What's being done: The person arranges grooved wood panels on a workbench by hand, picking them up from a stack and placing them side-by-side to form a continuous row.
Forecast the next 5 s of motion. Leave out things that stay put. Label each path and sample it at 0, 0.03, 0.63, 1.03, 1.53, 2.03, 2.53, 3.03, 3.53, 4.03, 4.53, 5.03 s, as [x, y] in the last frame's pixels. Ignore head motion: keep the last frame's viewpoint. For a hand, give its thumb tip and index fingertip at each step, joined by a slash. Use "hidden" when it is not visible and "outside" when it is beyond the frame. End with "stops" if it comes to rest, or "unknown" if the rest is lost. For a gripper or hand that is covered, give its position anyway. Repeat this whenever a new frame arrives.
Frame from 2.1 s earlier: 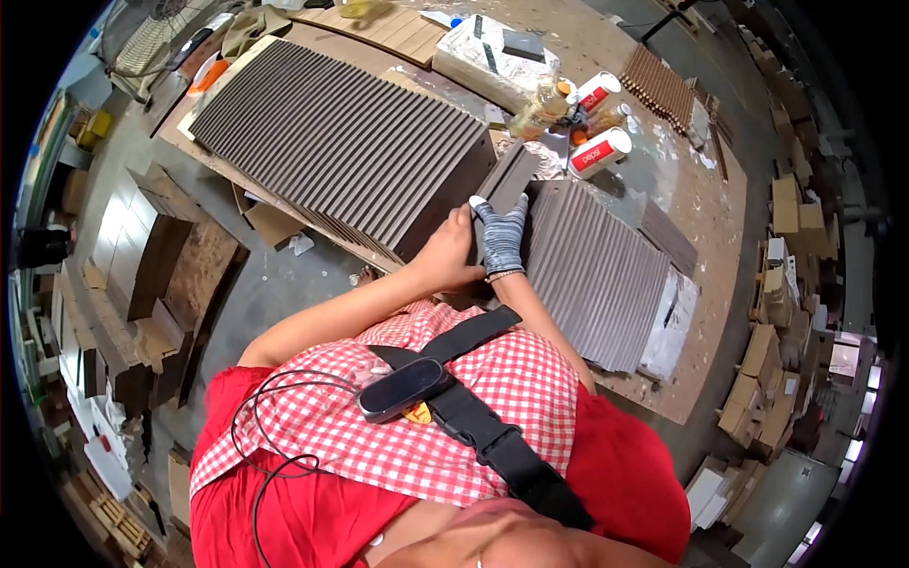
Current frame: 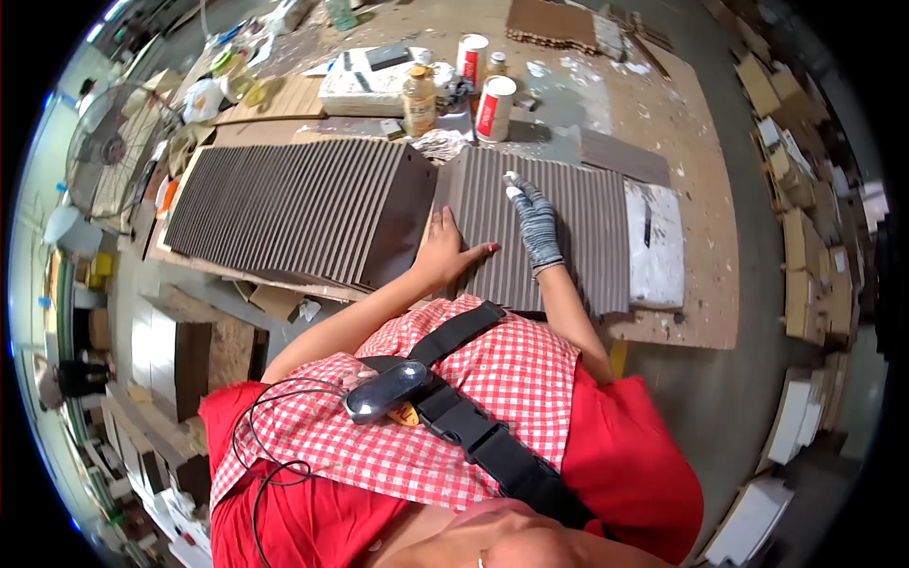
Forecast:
bunch of grooved wood panels: [462, 220] [462, 220] [461, 220] [450, 219] [451, 213] [432, 219] [442, 221] [469, 206] [447, 212] [435, 209] stops
left hand: [488, 247]/[440, 206] [492, 250]/[443, 207] [477, 244]/[441, 196] [470, 238]/[427, 188] [465, 247]/[425, 204] [428, 222]/[406, 212] [403, 218]/[416, 228] [461, 290]/[440, 220] [453, 278]/[415, 216] [435, 269]/[404, 203] [413, 232]/[390, 190] [444, 225]/[443, 191]
right hand: [512, 189]/[512, 174] [515, 193]/[513, 177] [542, 197]/[540, 180] [540, 198]/[540, 181] [525, 201]/[520, 186] [505, 209]/[504, 191] [467, 209]/[453, 209] [452, 215]/[482, 212] [424, 216]/[478, 198] [415, 206]/[462, 187] [473, 195]/[483, 177] [519, 221]/[531, 200]

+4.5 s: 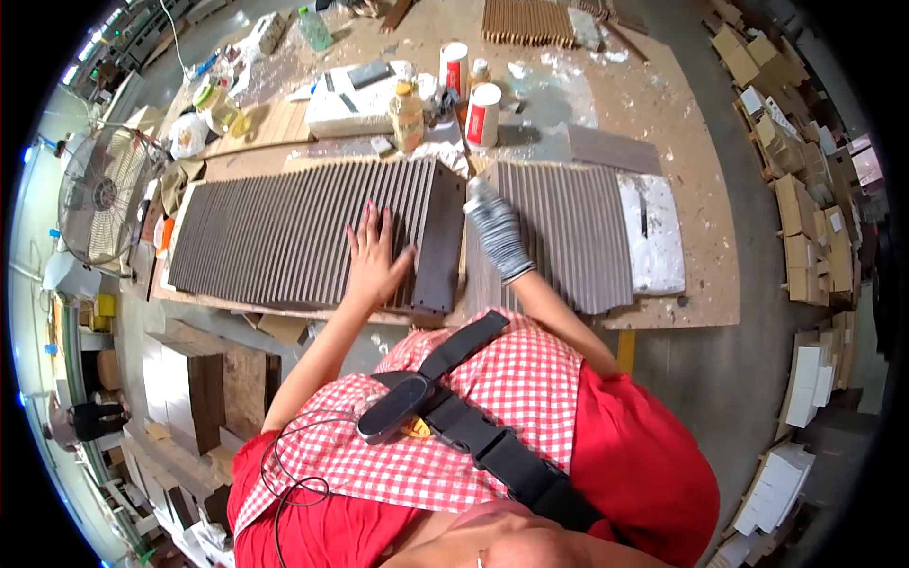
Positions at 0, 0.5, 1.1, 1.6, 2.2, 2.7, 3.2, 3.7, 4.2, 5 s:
bunch of grooved wood panels: [494, 233] [494, 233] [494, 233] [494, 233] [516, 240] [485, 235] [472, 232] [501, 239] [510, 226] [476, 237]
left hand: [411, 250]/[383, 212] [440, 238]/[435, 205] [462, 245]/[438, 205] [534, 269]/[479, 217] [523, 268]/[476, 213] [484, 245]/[451, 201] [471, 235]/[445, 203] [465, 225]/[465, 208] [464, 222]/[460, 204] [480, 235]/[445, 205]
right hand: [465, 206]/[472, 186] [513, 226]/[522, 203] [519, 226]/[526, 204] [556, 211]/[553, 196] [550, 214]/[549, 199] [495, 249]/[499, 233] [488, 258]/[491, 243] [522, 236]/[490, 238] [492, 238]/[531, 215] [475, 255]/[493, 228]

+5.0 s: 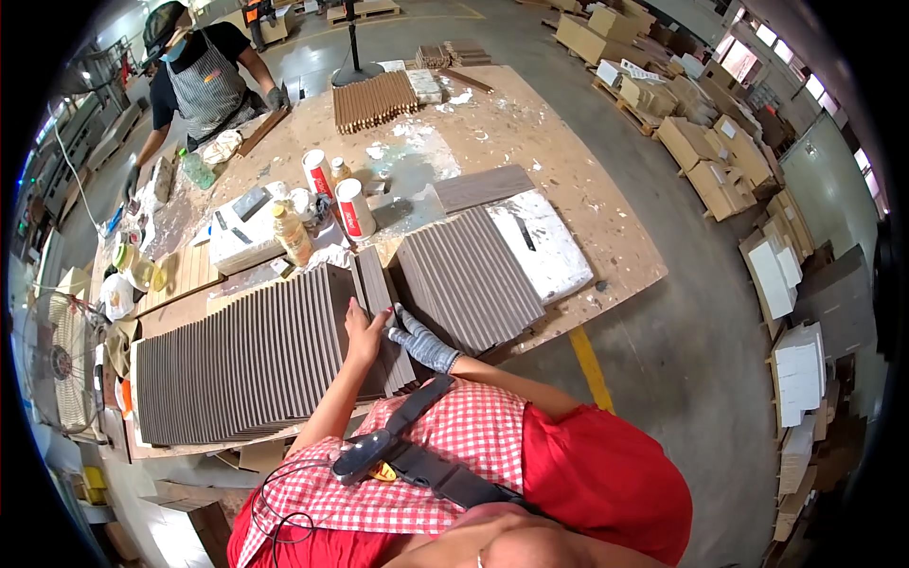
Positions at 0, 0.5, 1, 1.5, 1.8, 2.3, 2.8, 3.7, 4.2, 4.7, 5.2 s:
left hand: [387, 316]/[349, 301] [399, 316]/[349, 282] [385, 312]/[341, 283] [312, 319]/[292, 302] [343, 345]/[336, 317] [374, 388]/[352, 346] [297, 415]/[271, 401] [393, 356]/[341, 401] [375, 366]/[318, 411] [353, 362]/[301, 420] [359, 360]/[309, 415]
right hand: [388, 334]/[397, 305] [387, 358]/[393, 327] [368, 366]/[378, 321] [389, 346]/[397, 325] unknown

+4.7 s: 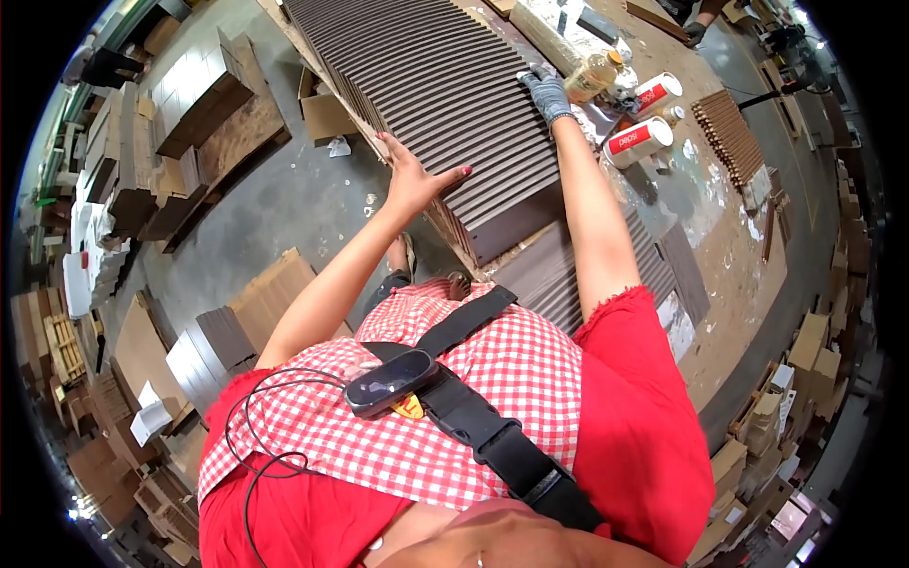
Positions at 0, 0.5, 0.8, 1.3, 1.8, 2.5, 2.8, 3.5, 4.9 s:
bunch of grooved wood panels: [541, 264] [541, 264] [541, 264] [541, 264] [541, 264] [544, 220] [553, 209] [563, 197] [540, 197]
left hand: [466, 173]/[378, 136] [471, 179]/[387, 142] [457, 169]/[377, 130] [535, 270]/[524, 210] [527, 268]/[514, 210] [514, 238]/[508, 192] [515, 229]/[523, 169] [534, 182]/[537, 180] [496, 244]/[501, 183]
right hand: [515, 75]/[530, 64] [524, 79]/[532, 72] [603, 99]/[605, 89] [638, 251]/[637, 236] [617, 249]/[620, 232] [615, 245]/[617, 228] [616, 244]/[620, 228] [582, 220]/[581, 203] [503, 184]/[556, 200]

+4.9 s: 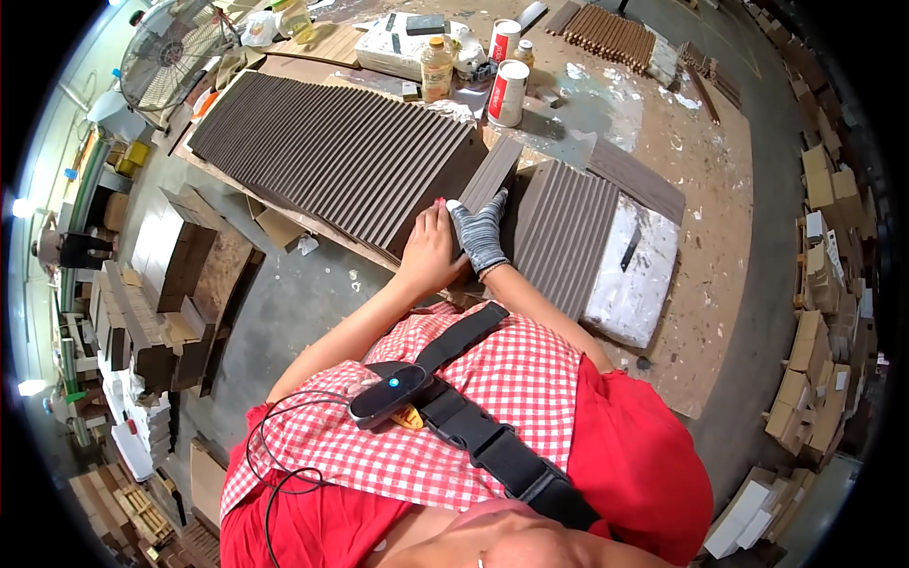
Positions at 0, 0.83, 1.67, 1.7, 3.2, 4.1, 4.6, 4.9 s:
bunch of grooved wood panels: [480, 196] [468, 203] [458, 202] [458, 202] [458, 202] [458, 202] hidden hidden
bunch of grooved wood panels: [537, 220] [537, 220] [538, 229] [537, 229] [524, 213] [516, 211] [487, 216] [503, 217]
left hand: [465, 258]/[440, 203] [459, 244]/[428, 189] [529, 280]/[492, 222] [528, 280]/[492, 222] [484, 216]/[496, 206] [489, 278]/[478, 210] [464, 254]/[433, 191] [468, 275]/[442, 194]
right hand: [446, 202]/[504, 190] [471, 197]/[484, 183] [589, 205]/[588, 189] [591, 205]/[589, 189] [546, 200]/[524, 192] [482, 205]/[540, 197] [490, 180]/[534, 164] [505, 140]/[510, 134]

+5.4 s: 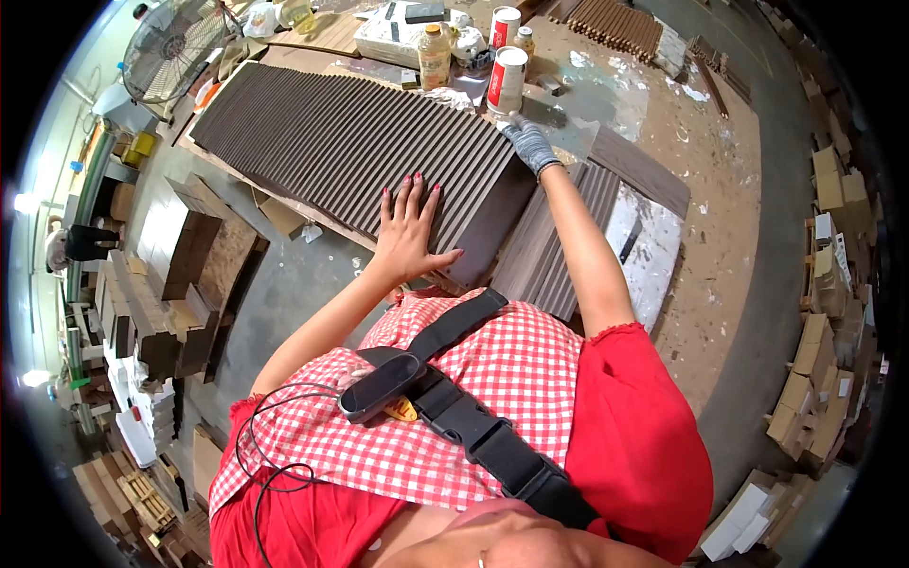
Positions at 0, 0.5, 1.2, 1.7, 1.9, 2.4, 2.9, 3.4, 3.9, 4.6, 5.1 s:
bunch of grooved wood panels: [541, 239] [541, 239] [545, 233] [529, 222] [535, 224] [534, 216] [568, 230] [544, 224] [533, 214] stops
left hand: [457, 253]/[435, 188] [451, 243]/[436, 182] [550, 274]/[524, 208] [527, 245]/[509, 191] [535, 247]/[520, 193] [514, 200]/[501, 172] [502, 205]/[511, 198] [511, 243]/[520, 224] [507, 228]/[515, 200] [547, 238]/[538, 173] [537, 228]/[539, 172]
right hand: [498, 124]/[505, 118] [619, 231]/[616, 216] [607, 302]/[610, 285] [599, 283]/[598, 265] [572, 281]/[576, 258] [543, 254]/[558, 240] [560, 251]/[564, 240] [528, 237]/[571, 237] [514, 225]/[555, 204] [539, 264]/[551, 247] [560, 270]/[600, 262]

